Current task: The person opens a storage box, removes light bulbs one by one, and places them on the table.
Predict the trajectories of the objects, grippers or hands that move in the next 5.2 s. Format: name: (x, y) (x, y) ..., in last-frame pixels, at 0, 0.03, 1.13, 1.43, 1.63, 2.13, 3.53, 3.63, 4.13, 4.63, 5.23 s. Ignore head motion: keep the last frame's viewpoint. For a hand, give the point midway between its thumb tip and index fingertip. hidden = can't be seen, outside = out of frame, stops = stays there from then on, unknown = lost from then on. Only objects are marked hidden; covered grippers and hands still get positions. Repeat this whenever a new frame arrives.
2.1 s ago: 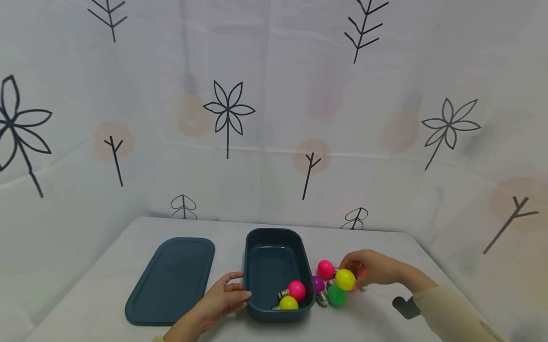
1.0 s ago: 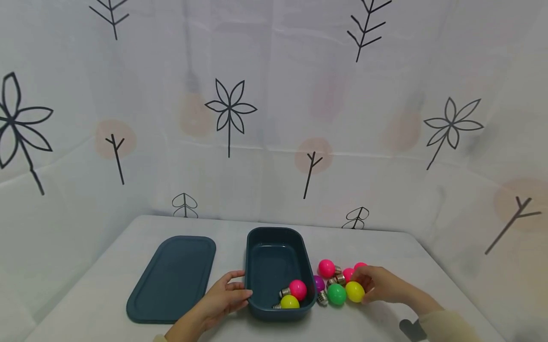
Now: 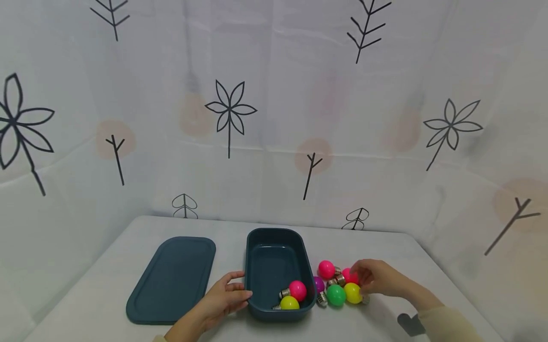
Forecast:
pink light bulb: (296, 291) (296, 291) (296, 291) (296, 291) (296, 291) (296, 291) (295, 290) (293, 287) (291, 278) (296, 272) (320, 265)
right hand: (362, 287) (361, 286) (333, 264) (326, 263) (320, 263) (301, 268) (301, 291) (299, 289) (298, 281) (305, 273) (326, 267)

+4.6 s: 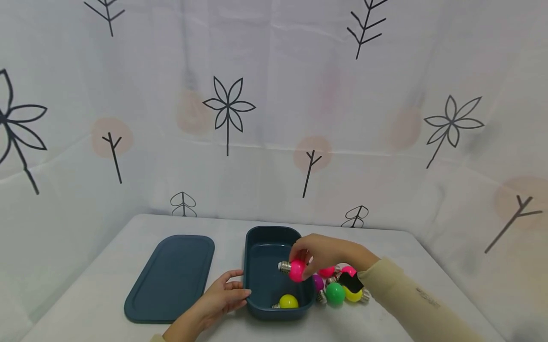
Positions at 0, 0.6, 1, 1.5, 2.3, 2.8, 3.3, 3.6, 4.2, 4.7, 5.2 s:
pink light bulb: (295, 271) (320, 264) (332, 261) (353, 263) (377, 283) (378, 295) stops
right hand: (304, 272) (325, 266) (340, 264) (361, 266) (386, 286) (389, 298) (386, 296) (386, 294) (371, 274) (347, 261) (325, 256)

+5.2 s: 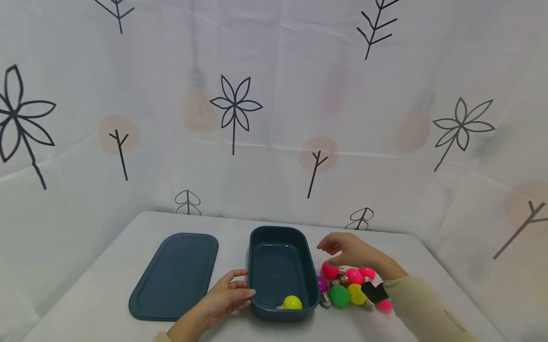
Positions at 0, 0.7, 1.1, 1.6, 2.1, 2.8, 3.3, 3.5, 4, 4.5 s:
yellow light bulb: (292, 303) (292, 303) (292, 303) (292, 303) (292, 303) (292, 286) (298, 266) (303, 260) (324, 254) (341, 252)
right hand: (330, 258) (300, 263) (291, 282) (295, 303) (301, 306) (299, 287) (305, 267) (310, 261) (333, 256) (350, 253)

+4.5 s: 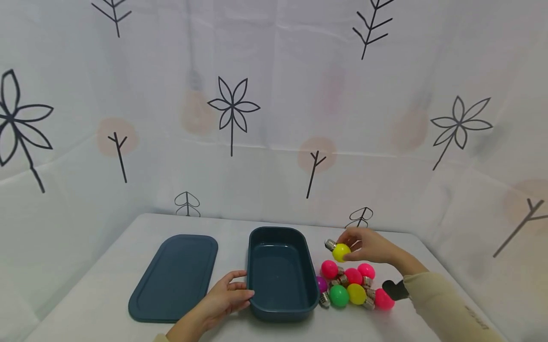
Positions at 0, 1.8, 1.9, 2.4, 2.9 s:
yellow light bulb: (340, 252) (343, 262) stops

